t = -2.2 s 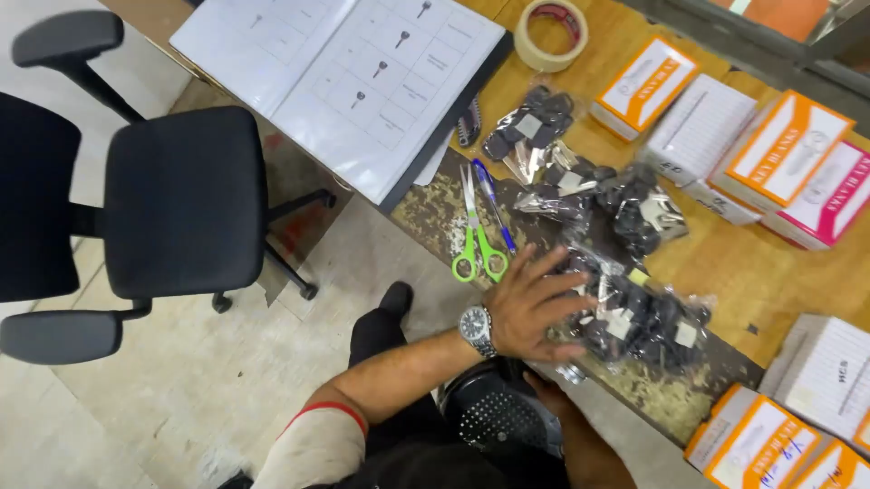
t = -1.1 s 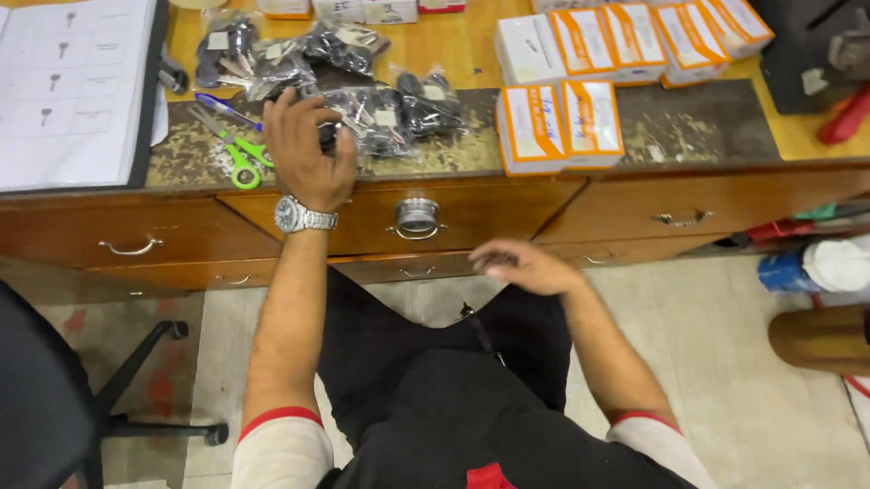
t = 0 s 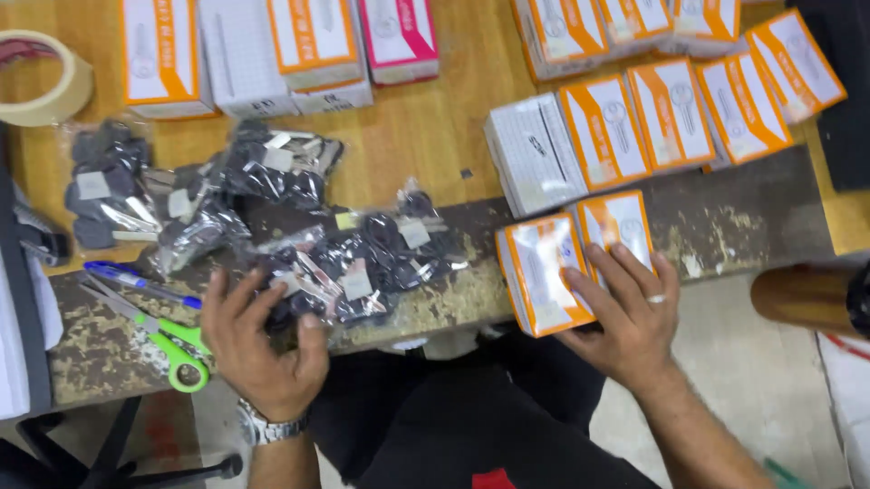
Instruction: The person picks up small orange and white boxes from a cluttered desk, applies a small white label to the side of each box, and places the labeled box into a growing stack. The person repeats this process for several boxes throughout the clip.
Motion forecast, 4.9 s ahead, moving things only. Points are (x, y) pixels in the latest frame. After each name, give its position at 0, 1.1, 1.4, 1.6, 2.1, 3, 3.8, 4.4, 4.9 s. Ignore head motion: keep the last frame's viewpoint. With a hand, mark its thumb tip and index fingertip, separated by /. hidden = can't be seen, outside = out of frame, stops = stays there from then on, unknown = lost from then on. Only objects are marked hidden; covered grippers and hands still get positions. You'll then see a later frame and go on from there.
orange and white key blanks box marked Y-8: (545, 274) (546, 292) (528, 338) (522, 266) (394, 125) (372, 68) (363, 72) (371, 74) (374, 79)
left hand: (305, 312)/(277, 285) (482, 166)/(485, 147) (472, 170)/(479, 152) (442, 142)/(474, 106) (390, 91)/(394, 76) (340, 85)/(337, 39) (360, 63)/(327, 35) (376, 67)/(337, 34) (372, 63)/(344, 40)
right hand: (540, 318)/(570, 273) (566, 317)/(563, 305) (552, 386)/(547, 337) (548, 331)/(554, 276) (428, 125)/(392, 123) (424, 136)/(437, 77) (412, 174)/(433, 120) (417, 116)/(429, 121) (426, 123)/(436, 113)

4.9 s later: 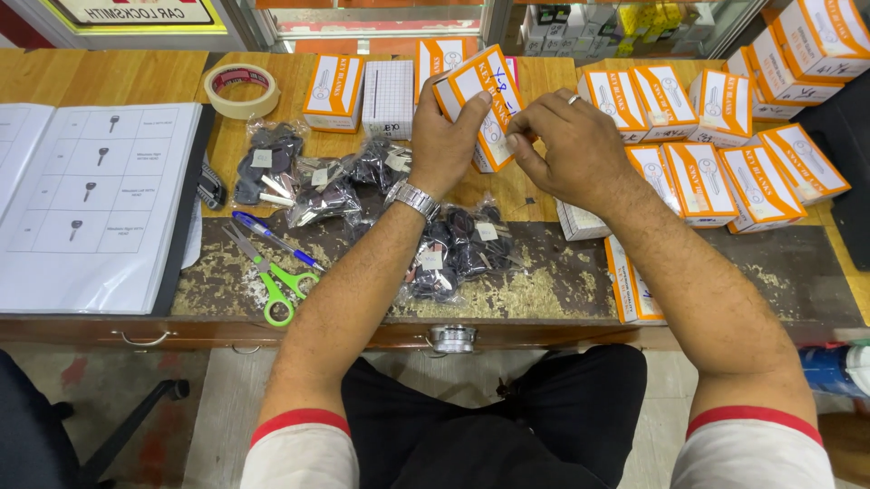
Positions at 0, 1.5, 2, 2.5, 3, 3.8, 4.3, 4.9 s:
orange and white key blanks box marked Y-8: (483, 106) (484, 112) (485, 117) (484, 115) (492, 117) (497, 125) (492, 118) (505, 128)
left hand: (485, 95)/(465, 84) (473, 90)/(475, 99) (476, 92)/(476, 99) (477, 92)/(474, 98) (479, 97)/(480, 101) (481, 99)/(480, 115) (474, 91)/(485, 103) (490, 103)/(491, 111)
right hand: (512, 138)/(520, 133) (508, 158)/(526, 151) (493, 172)/(511, 155) (491, 163)/(514, 156) (492, 166)/(503, 131) (483, 199)/(502, 136) (499, 167)/(491, 129) (487, 170)/(507, 140)

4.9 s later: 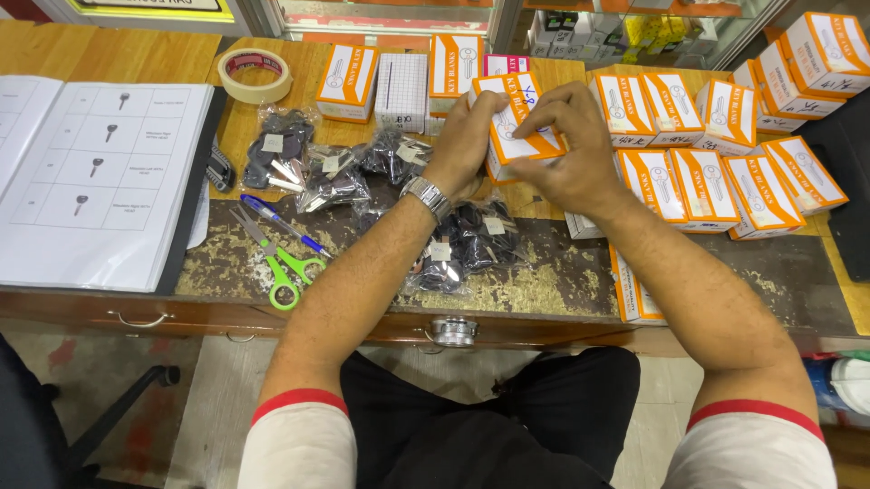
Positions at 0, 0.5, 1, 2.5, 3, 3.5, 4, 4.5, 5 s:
orange and white key blanks box marked Y-8: (518, 124) (505, 107) (509, 68) (522, 63) stops
orange and white key blanks box with blue writing: (635, 287) (635, 287) (635, 287) (635, 287) (651, 277) (755, 291) (513, 110) (500, 96) (499, 104)
left hand: (506, 97)/(506, 105) (495, 78)/(498, 90) (400, 28)/(430, 27) (427, 30)/(438, 27) (454, 55)/(469, 53) (469, 61)/(481, 70) (467, 57)/(521, 83) (480, 71)/(480, 68) (485, 80)/(482, 67)
right hand: (501, 162)/(521, 134) (516, 144)/(544, 86) (533, 100)/(523, 73) (661, 333)/(689, 244) (644, 314)/(664, 283) (744, 339)/(784, 302) (524, 161)/(522, 112) (514, 159)/(531, 113) (513, 168)/(531, 130)

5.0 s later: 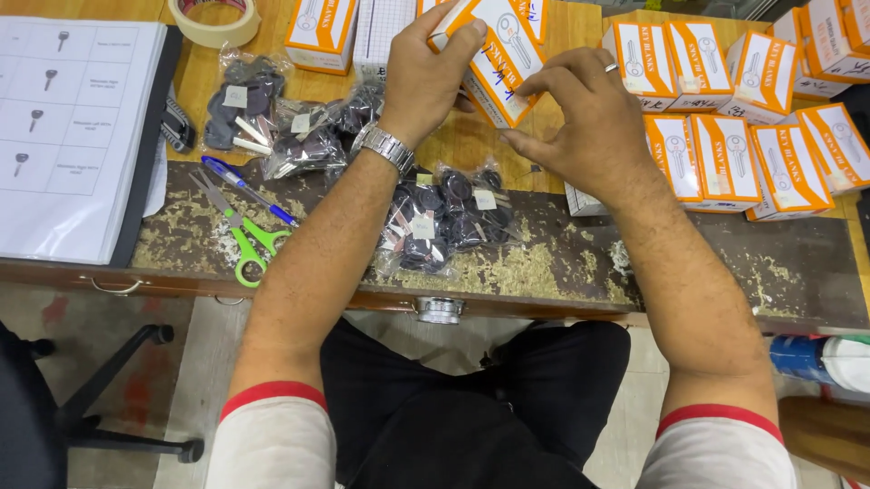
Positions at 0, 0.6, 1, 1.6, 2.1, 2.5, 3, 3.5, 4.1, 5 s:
orange and white key blanks box with blue writing: (495, 58) (493, 64) (494, 67) (497, 71) (497, 67) (498, 79) (497, 77) (493, 74) (493, 77) (506, 82)
left hand: (477, 26)/(476, 10) (483, 33)/(483, 24) (485, 34)/(483, 29) (490, 40)/(489, 27) (478, 32)/(482, 38) (490, 41)/(489, 51) (479, 33)/(479, 60) (472, 30)/(476, 64) (472, 31)/(482, 67) (478, 33)/(490, 71)
right hand: (509, 136)/(530, 91) (518, 105)/(525, 102) (527, 111)/(533, 106) (529, 104)/(535, 109) (528, 118)/(527, 78) (516, 127)/(519, 117) (522, 112)/(527, 110) (524, 128)/(542, 120) (504, 138)/(527, 123) (512, 131)/(527, 86)

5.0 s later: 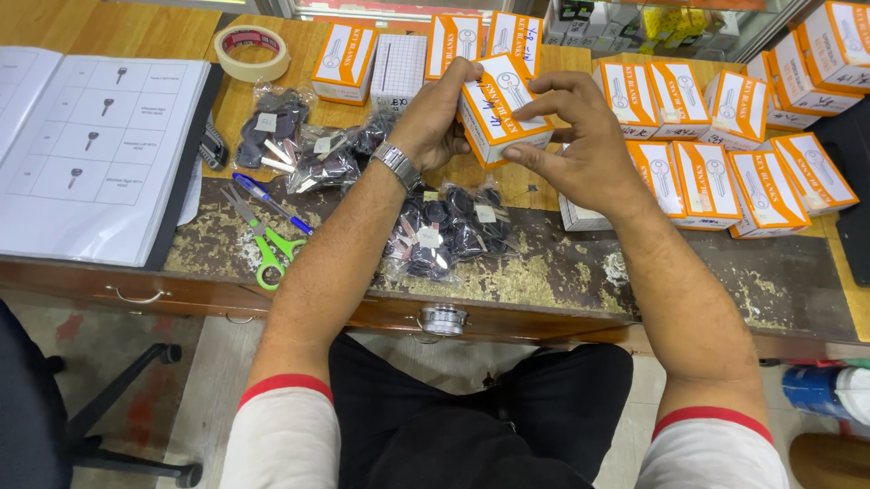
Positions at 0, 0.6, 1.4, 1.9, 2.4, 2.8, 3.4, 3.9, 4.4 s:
orange and white key blanks box with blue writing: (504, 110) (503, 109) (500, 121) (497, 122) (498, 121) (499, 122) (511, 116) (553, 54) (492, 32)
left hand: (479, 69)/(490, 101) (482, 67)/(501, 95) (487, 75)/(502, 106) (482, 76)/(502, 108) (485, 70)/(497, 105) (483, 74)/(484, 108) (485, 67)/(487, 111) (483, 134)/(477, 141) (481, 140)/(472, 148)
right hand: (509, 150)/(521, 112) (495, 157)/(520, 113) (480, 171)/(518, 117) (488, 166)/(516, 116) (492, 167)/(515, 121) (498, 166)/(517, 122) (524, 144)/(522, 110) (565, 91)/(572, 46) (498, 107)/(506, 36)

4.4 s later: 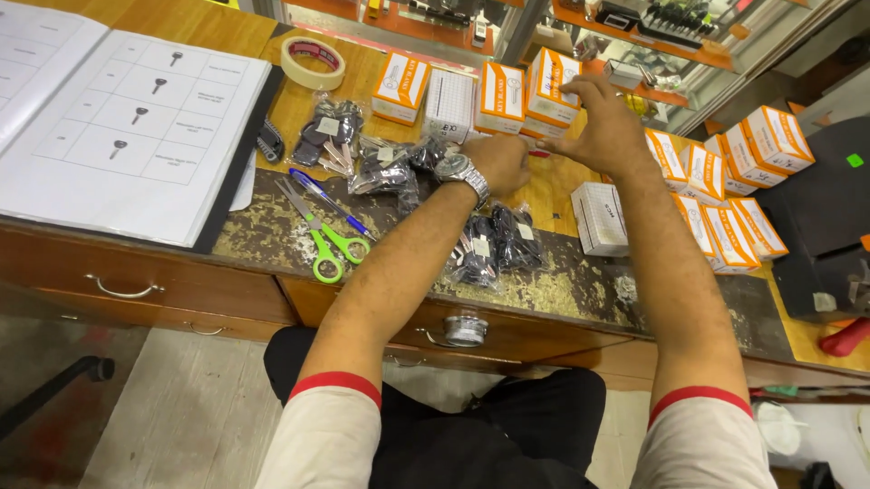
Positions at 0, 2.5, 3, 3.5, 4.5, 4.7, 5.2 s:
orange and white key blanks box with blue writing: (553, 86) hidden hidden (571, 82) stops

